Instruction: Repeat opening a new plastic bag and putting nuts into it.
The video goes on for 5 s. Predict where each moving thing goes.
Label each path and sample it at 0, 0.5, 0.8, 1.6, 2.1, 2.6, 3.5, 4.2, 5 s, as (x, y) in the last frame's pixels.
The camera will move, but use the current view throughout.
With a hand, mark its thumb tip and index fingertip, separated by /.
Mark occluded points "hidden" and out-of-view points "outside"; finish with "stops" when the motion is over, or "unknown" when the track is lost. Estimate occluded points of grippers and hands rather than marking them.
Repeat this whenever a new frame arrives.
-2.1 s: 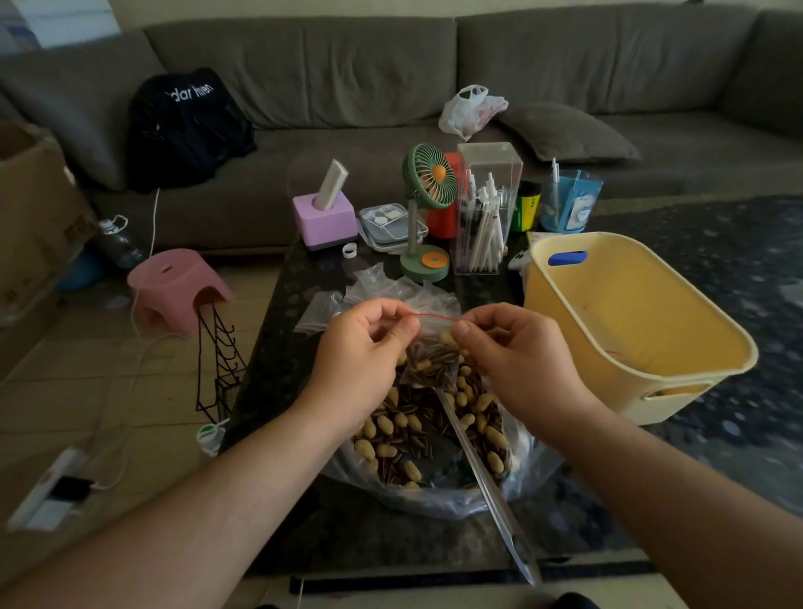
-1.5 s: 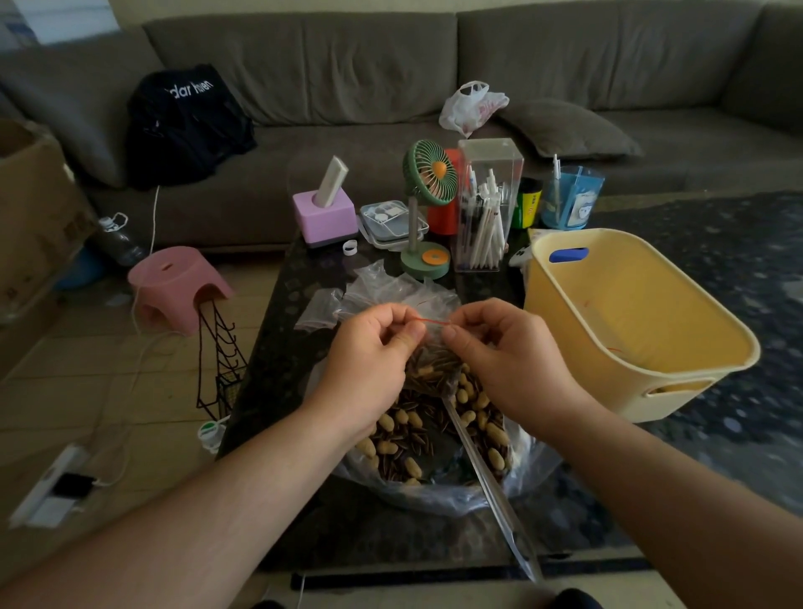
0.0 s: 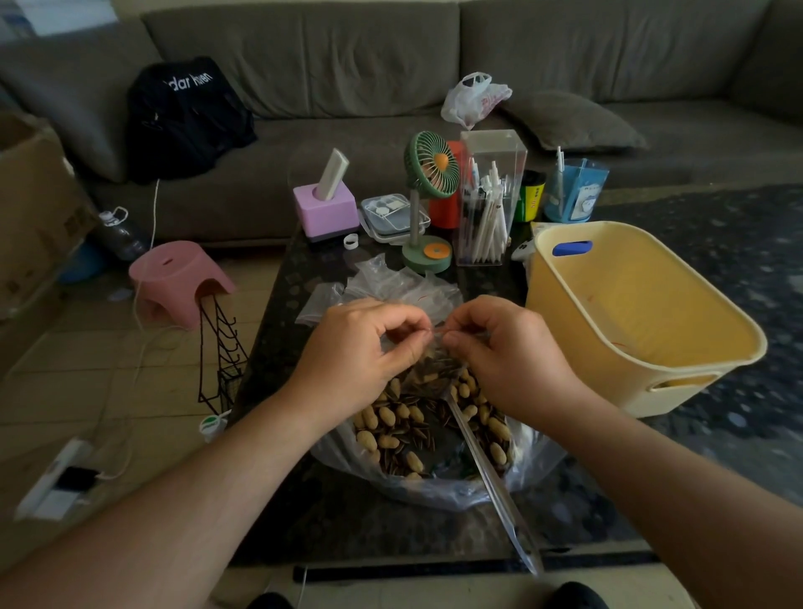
small clear zip bag: (432, 364) (426, 367) (431, 369) (427, 360) (423, 348) (424, 350) (429, 351) (432, 358) (467, 317)
left hand: (426, 333)/(429, 330) (423, 330)/(429, 333) (426, 335)/(429, 330) (425, 331)/(429, 329) (409, 323)/(415, 321) (411, 323)/(419, 316) (413, 320)/(424, 317) (428, 327)/(439, 325) (471, 337)/(479, 321)
right hand: (444, 337)/(445, 339) (434, 338)/(432, 332) (436, 333)/(439, 337) (437, 336)/(436, 324) (447, 331)/(448, 330) (444, 330)/(446, 333) (442, 329)/(447, 336) (437, 330)/(442, 330) (476, 274)/(481, 280)

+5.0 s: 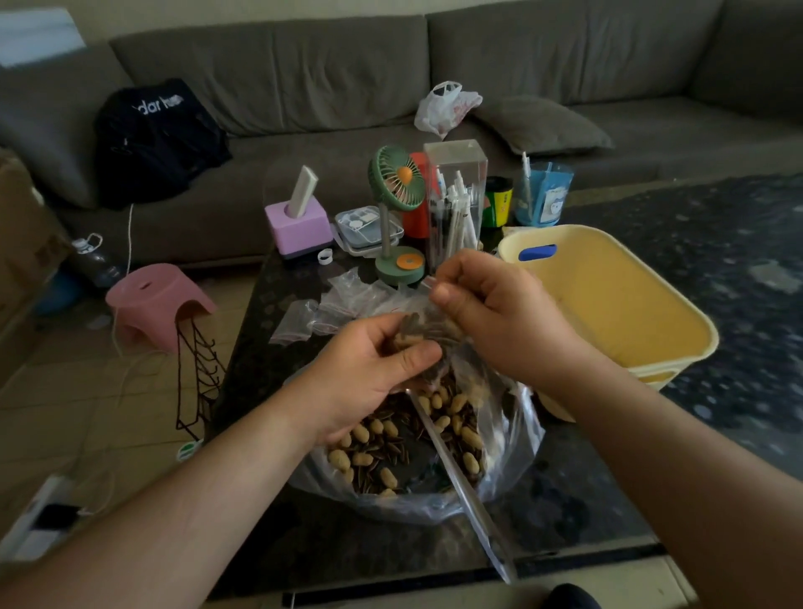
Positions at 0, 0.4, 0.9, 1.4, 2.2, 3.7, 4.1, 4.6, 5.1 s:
small clear zip bag: (424, 331) (579, 224) (582, 321) (579, 338) stops
small clear zip bag: hidden hidden hidden hidden (393, 321) (392, 345) (399, 356) (353, 376) (347, 381)
long metal ladle: (454, 475) (454, 475) (454, 475) (454, 475) (454, 475) (454, 475) (454, 475) (458, 477) (463, 327)
yellow plastic bin: (609, 314) (609, 314) (632, 318) (611, 320) stops
left hand: (430, 350)/(441, 332) (492, 214)/(496, 246) (554, 311)/(545, 307) (549, 292)/(536, 301) (391, 320)/(384, 320) (430, 390)/(391, 309) (433, 397)/(414, 314) (379, 364)/(389, 346) (367, 357)/(374, 354)
right hand: (432, 287)/(437, 293) (596, 188)/(589, 199) (596, 291)/(588, 290) (582, 268)/(569, 268) (417, 331)/(404, 330) (409, 352)/(402, 340) (422, 363)/(429, 339) (447, 432)/(407, 436) (439, 334)/(430, 339)

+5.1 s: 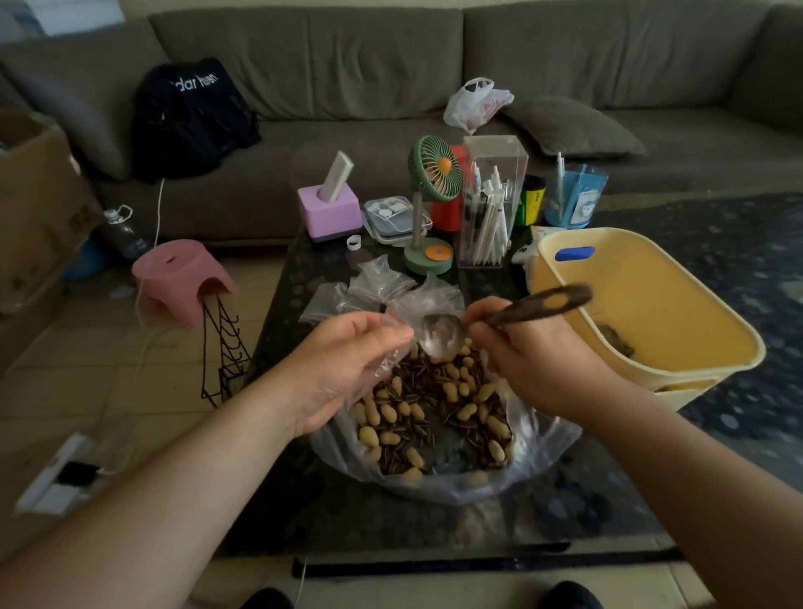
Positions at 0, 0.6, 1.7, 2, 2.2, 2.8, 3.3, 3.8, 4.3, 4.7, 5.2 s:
small clear zip bag: (386, 360) (401, 353) (397, 357) (406, 347) (391, 340) (429, 352) (441, 358) (442, 358) (447, 365) (407, 342) (403, 327)
long metal ladle: (502, 316) (512, 324) (478, 342) (475, 350) (502, 330) (584, 232) (509, 276) (493, 299) (506, 289) (518, 304) (519, 299)
left hand: (410, 338)/(412, 337) (439, 335)/(429, 328) (425, 331)/(420, 333) (421, 323)/(431, 325) (419, 314)/(421, 314) (461, 371)/(436, 320) (474, 370)/(440, 330) (475, 383)/(430, 333) (483, 387)/(442, 351) (438, 330)/(420, 321) (430, 318)/(416, 307)
right hand: (477, 322)/(466, 326) (488, 345)/(487, 366) (451, 341)/(444, 360) (456, 345)/(440, 354) (476, 329)/(458, 337) (539, 256)/(527, 291) (483, 295)/(482, 310) (469, 314)/(464, 328) (481, 301)/(472, 317) (493, 312)/(497, 344) (495, 311)/(497, 336)

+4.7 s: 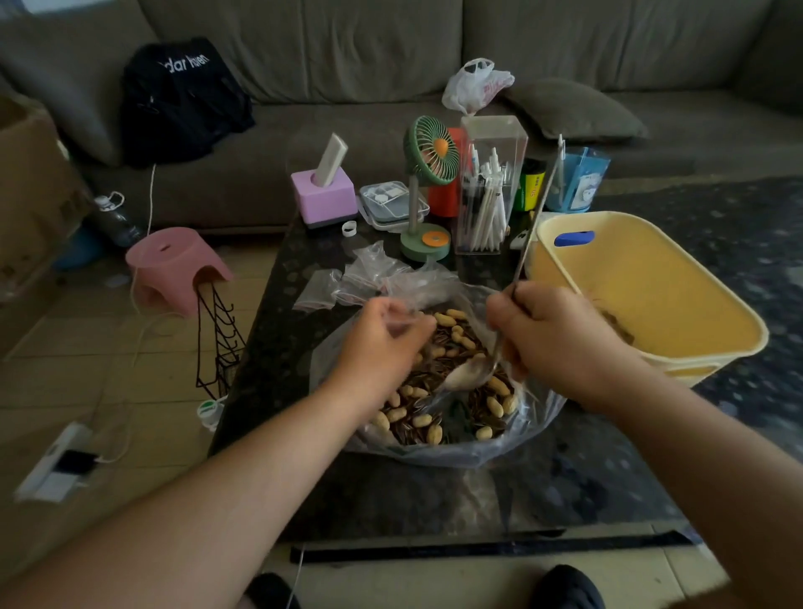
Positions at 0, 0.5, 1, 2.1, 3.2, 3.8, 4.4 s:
small clear zip bag: (401, 329) (397, 313) (397, 323) (410, 339) (432, 343) (428, 344) (417, 372)
long metal ladle: (514, 289) (516, 284) (477, 306) (558, 253) (523, 262) (488, 302) (495, 377)
left hand: (433, 316)/(415, 307) (425, 305)/(411, 293) (424, 311)/(412, 302) (438, 362)/(426, 321) (447, 359)/(435, 304) (452, 362)/(414, 291) (411, 357)/(425, 354)
right hand: (489, 297)/(493, 330) (492, 297)/(493, 322) (463, 317)/(460, 329) (527, 265)/(511, 288) (489, 280)/(482, 298) (468, 304)/(455, 304) (477, 362)/(442, 334)

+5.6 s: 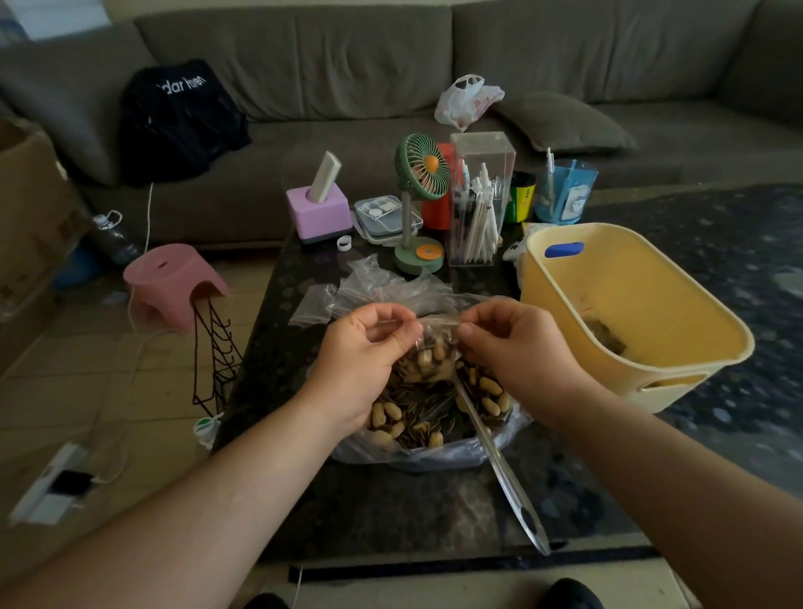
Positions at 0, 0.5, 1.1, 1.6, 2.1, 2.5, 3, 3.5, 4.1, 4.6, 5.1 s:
small clear zip bag: (430, 352) (429, 350) (421, 355) (426, 357) (433, 366) (424, 371) (432, 368) (444, 347) (444, 327) (470, 276) (647, 242)
yellow plastic bin: (634, 313) (634, 313) (634, 313) (634, 313) (634, 313) (634, 313) (634, 313) (634, 313) (634, 313) (634, 313) (626, 327)
left hand: (419, 329)/(415, 320) (400, 323)/(410, 322) (397, 320)/(409, 323) (412, 325)/(419, 325) (422, 329)/(429, 330) (411, 330)/(423, 331) (426, 336)/(434, 333) (456, 356)/(463, 355) (452, 341)/(449, 327) (470, 302)/(459, 282) (570, 290)/(555, 298)
right hand: (459, 329)/(458, 328) (460, 328)/(459, 333) (444, 331)/(444, 334) (447, 328)/(445, 332) (444, 333)/(444, 341) (422, 348)/(425, 337) (439, 338)/(438, 339) (455, 319)/(457, 328) (470, 300)/(457, 312) (476, 276)/(462, 282) (636, 232)/(636, 222)

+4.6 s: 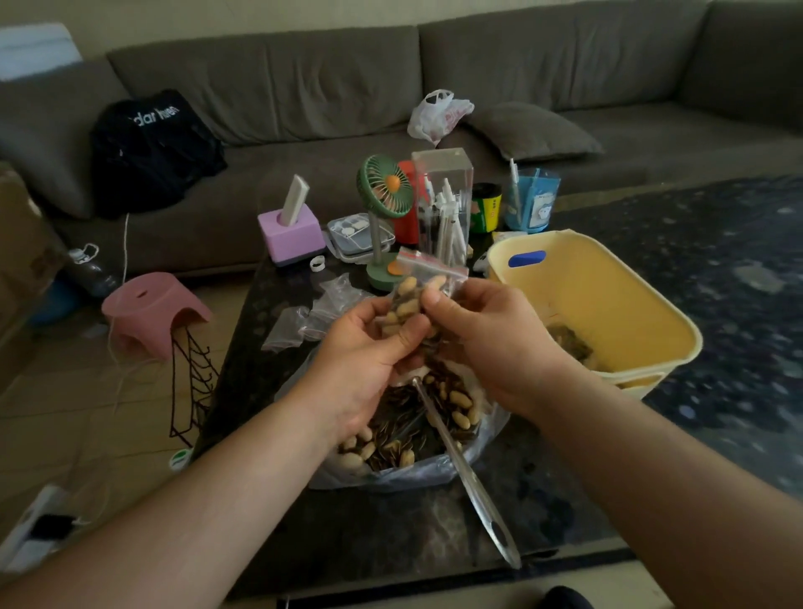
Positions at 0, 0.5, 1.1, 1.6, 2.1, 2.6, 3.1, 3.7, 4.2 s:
small clear zip bag: (418, 296) (596, 250) (574, 301) (552, 306) (558, 325) (564, 345) stops
small clear zip bag: (286, 329) (286, 329) (286, 329) (286, 329) (286, 329) (286, 329) (286, 329) (287, 318) (356, 328)
yellow plastic bin: (592, 313) (584, 333) (643, 344) (622, 330) (596, 327) (585, 318) stops
large plastic bag of nuts: (399, 408) (399, 408) (399, 408) (399, 408) (399, 408) (392, 396) (381, 413) stops
left hand: (423, 320)/(417, 300) (530, 300)/(518, 307) (569, 342)/(564, 332) (546, 326)/(537, 320) (505, 288)/(515, 298) (406, 485)/(418, 460) (375, 386)/(384, 385) (279, 325)/(283, 322) (364, 355)/(358, 323)
right hand: (429, 295)/(417, 301) (584, 241)/(586, 231) (563, 279)/(580, 268) (551, 326)/(534, 316) (528, 286)/(516, 264) (435, 410)/(404, 412) (439, 406)/(389, 405) (394, 373)/(369, 372) (355, 335)/(361, 369)

